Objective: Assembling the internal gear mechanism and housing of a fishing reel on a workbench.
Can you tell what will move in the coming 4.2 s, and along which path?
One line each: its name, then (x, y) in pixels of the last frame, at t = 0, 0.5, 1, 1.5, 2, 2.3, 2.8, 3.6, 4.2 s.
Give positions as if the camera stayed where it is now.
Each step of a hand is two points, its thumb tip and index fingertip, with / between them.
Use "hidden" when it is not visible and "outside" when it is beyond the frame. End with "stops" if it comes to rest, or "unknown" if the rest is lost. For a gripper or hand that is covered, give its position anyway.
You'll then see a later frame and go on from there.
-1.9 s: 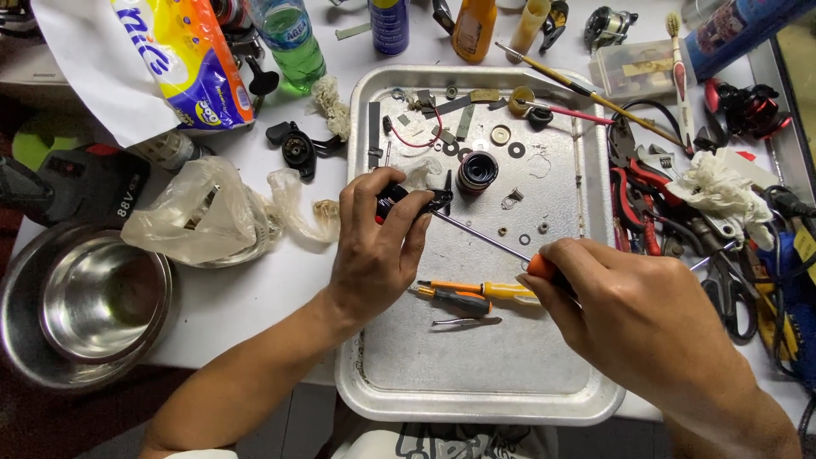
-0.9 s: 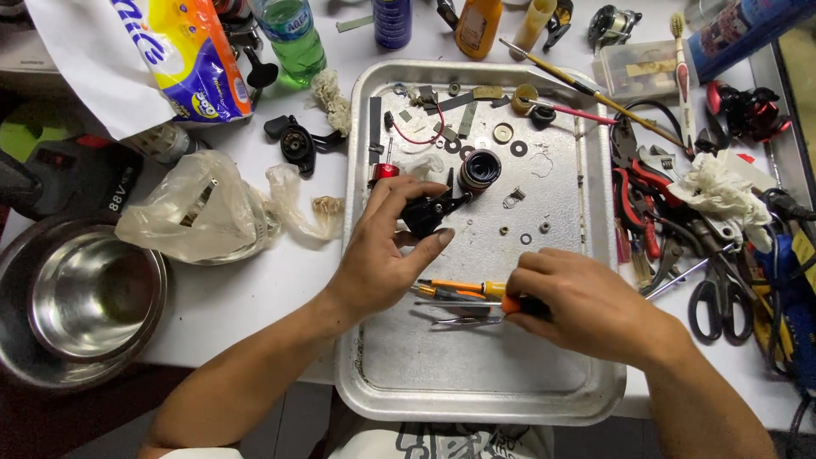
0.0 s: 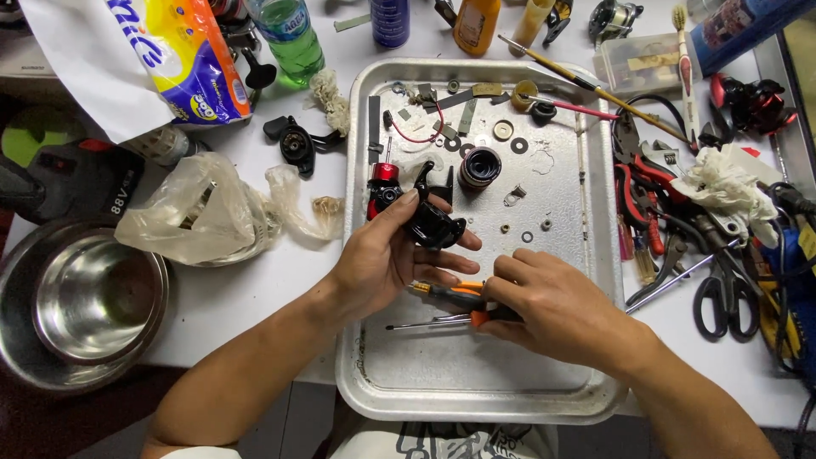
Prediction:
black fishing reel rotor: (432, 223) (427, 209) (428, 216) (468, 254) (470, 268) (466, 275) (467, 279) (465, 281) (472, 283)
left hand: (411, 193)/(448, 207) (401, 186)/(461, 216) (407, 189)/(466, 239) (482, 286)/(470, 232) (487, 291)/(471, 239) (481, 294)/(465, 244) (492, 293)/(456, 255) (492, 305)/(452, 262) (496, 296)/(461, 263)
right hand: (482, 326)/(492, 302) (541, 228)/(553, 228) (536, 225)/(542, 225) (517, 258)/(523, 217) (491, 270)/(511, 261) (481, 282)/(507, 290) (476, 283)/(506, 300) (470, 301)/(503, 309) (477, 299)/(473, 258)

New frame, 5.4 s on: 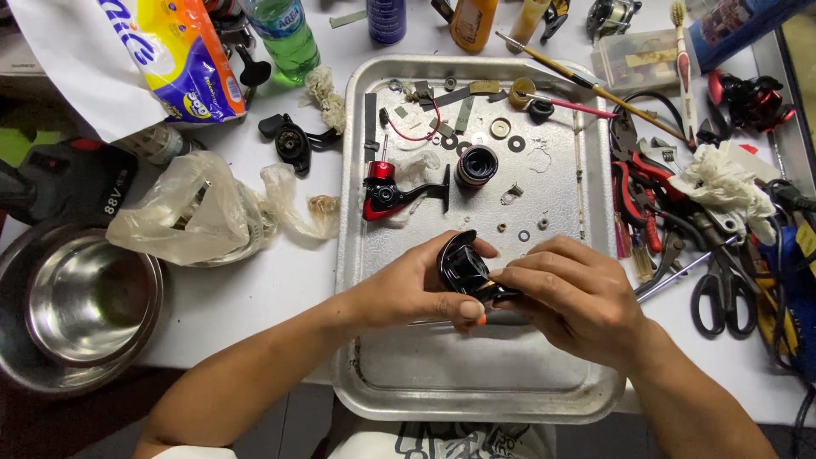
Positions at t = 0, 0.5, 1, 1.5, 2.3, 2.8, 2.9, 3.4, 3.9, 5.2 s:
black fishing reel rotor: (467, 269) (462, 261) (447, 249) (444, 247) (445, 248) (446, 249) (444, 248) (440, 243) stops
left hand: (478, 313)/(490, 255) (471, 281)/(488, 258) (462, 260)/(459, 248) (465, 252)/(462, 244) (463, 254)/(459, 249) (474, 258)/(466, 248) (467, 259)/(461, 251) (459, 251)/(455, 248) (460, 256)/(456, 251) (456, 240)/(456, 245)
right hand: (498, 293)/(492, 279) (497, 290)/(504, 258) (476, 290)/(479, 267) (472, 276)/(494, 219) (479, 276)/(477, 251) (475, 274)/(491, 219) (492, 257)/(498, 212) (483, 265)/(481, 241) (511, 247)/(508, 212) (483, 260)/(484, 229)

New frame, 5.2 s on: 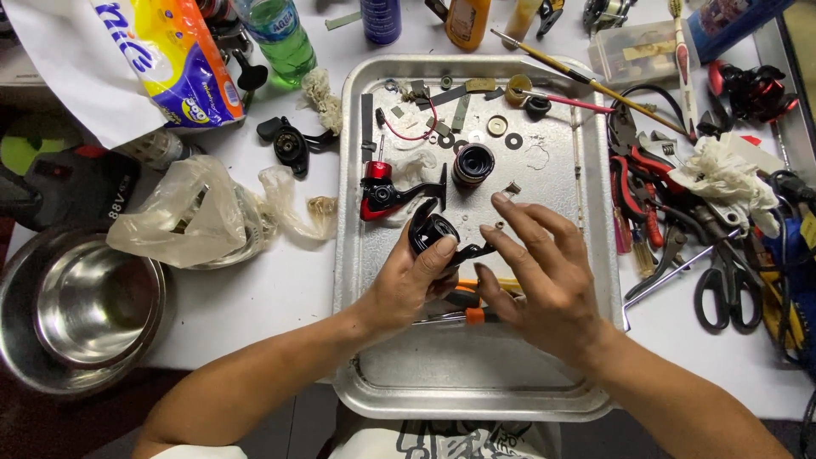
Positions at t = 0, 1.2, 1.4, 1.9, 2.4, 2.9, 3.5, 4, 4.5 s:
black fishing reel rotor: (436, 238) (436, 240) (438, 242) (448, 267) (448, 269) (436, 256) (439, 258) (436, 253) (443, 259)
left hand: (452, 239)/(453, 243) (454, 243)/(456, 250) (452, 250)/(462, 236) (480, 296)/(459, 248) (477, 294)/(463, 273) (470, 276)/(455, 257) (470, 276)/(457, 261) (469, 274)/(454, 260) (472, 281)/(457, 264)
right hand: (480, 258)/(479, 227) (466, 277)/(474, 232) (458, 286)/(475, 280) (493, 273)/(488, 250) (511, 236)/(511, 203) (466, 280)/(460, 252) (504, 244)/(507, 201) (463, 276)/(471, 253) (491, 243)/(503, 200)

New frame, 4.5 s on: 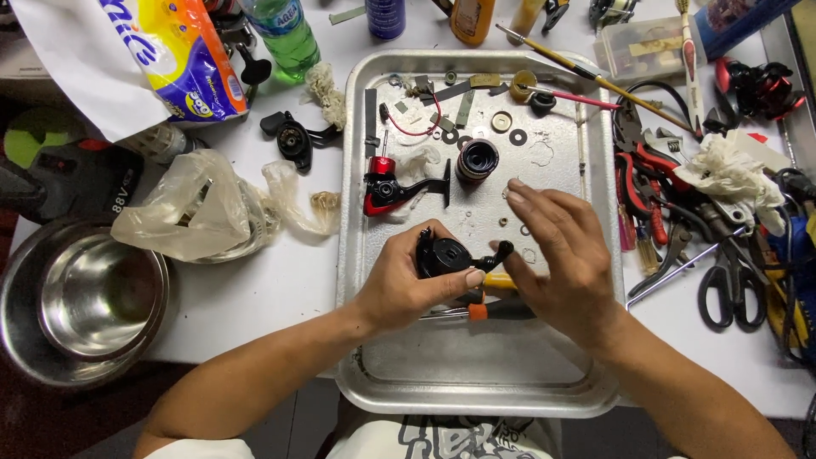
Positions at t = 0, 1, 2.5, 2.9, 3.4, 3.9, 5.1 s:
left hand: (476, 278)/(460, 261) (482, 299)/(468, 269) (479, 286)/(463, 262) (476, 290)/(460, 266) (481, 289)/(463, 268) (474, 282)/(458, 259) (476, 280)/(461, 260)
right hand: (495, 240)/(508, 197) (489, 263)/(497, 212) (490, 260)/(486, 228) (466, 284)/(465, 254) (499, 241)/(511, 200) (469, 282)/(459, 245) (477, 258)/(488, 223)

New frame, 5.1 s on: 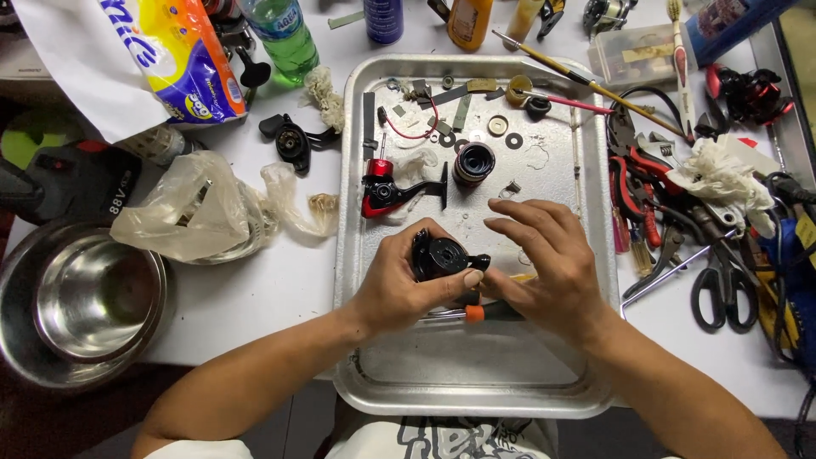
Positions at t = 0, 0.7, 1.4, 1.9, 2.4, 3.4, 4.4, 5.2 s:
black fishing reel rotor: (441, 258) (438, 253) (436, 248) (467, 247) (442, 221) (392, 182) (303, 140) (320, 135)
left hand: (474, 280)/(459, 260) (475, 277)/(457, 256) (470, 273)/(455, 247) (467, 267)/(473, 199) (431, 227)/(443, 180) (408, 207)/(383, 159) (276, 158)/(290, 128) (288, 143)/(305, 119)
right hand: (474, 258)/(485, 223) (471, 270)/(466, 244) (506, 229)/(510, 194) (505, 233)/(497, 255) (590, 169)/(546, 204) (634, 158)/(658, 123) (580, 170)/(580, 155) (569, 175)/(568, 169)

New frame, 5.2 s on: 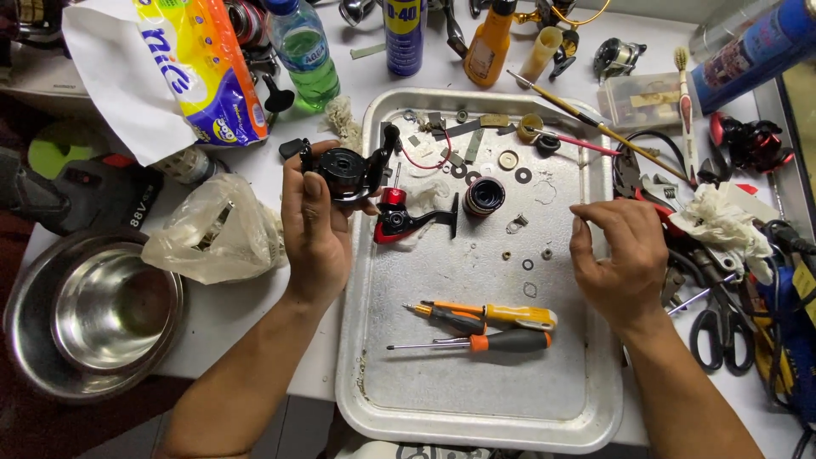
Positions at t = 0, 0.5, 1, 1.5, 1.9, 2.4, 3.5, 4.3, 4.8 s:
black fishing reel rotor: (344, 171) (360, 174) (397, 194) (367, 176) (365, 170) (352, 168) (451, 258) (452, 261) (458, 262)
red bail wire with black arm: (427, 159) (427, 159) (427, 159) (427, 159) (425, 145) (422, 122) (515, 294) (487, 305) (509, 271)
left hand: (315, 179)/(330, 154) (331, 182)/(343, 179) (378, 218)/(369, 179) (395, 200)/(345, 161) (367, 192)/(343, 164) (346, 189)/(332, 163) (440, 290)/(457, 245) (444, 301)/(468, 252) (452, 268)/(440, 269)
right hand: (578, 217)/(577, 211) (585, 216)/(583, 208) (578, 221)/(575, 207) (468, 176)/(470, 163) (422, 164)/(417, 146) (428, 137)/(437, 135) (547, 282)/(545, 296) (515, 303)/(508, 315) (528, 290)/(521, 290)

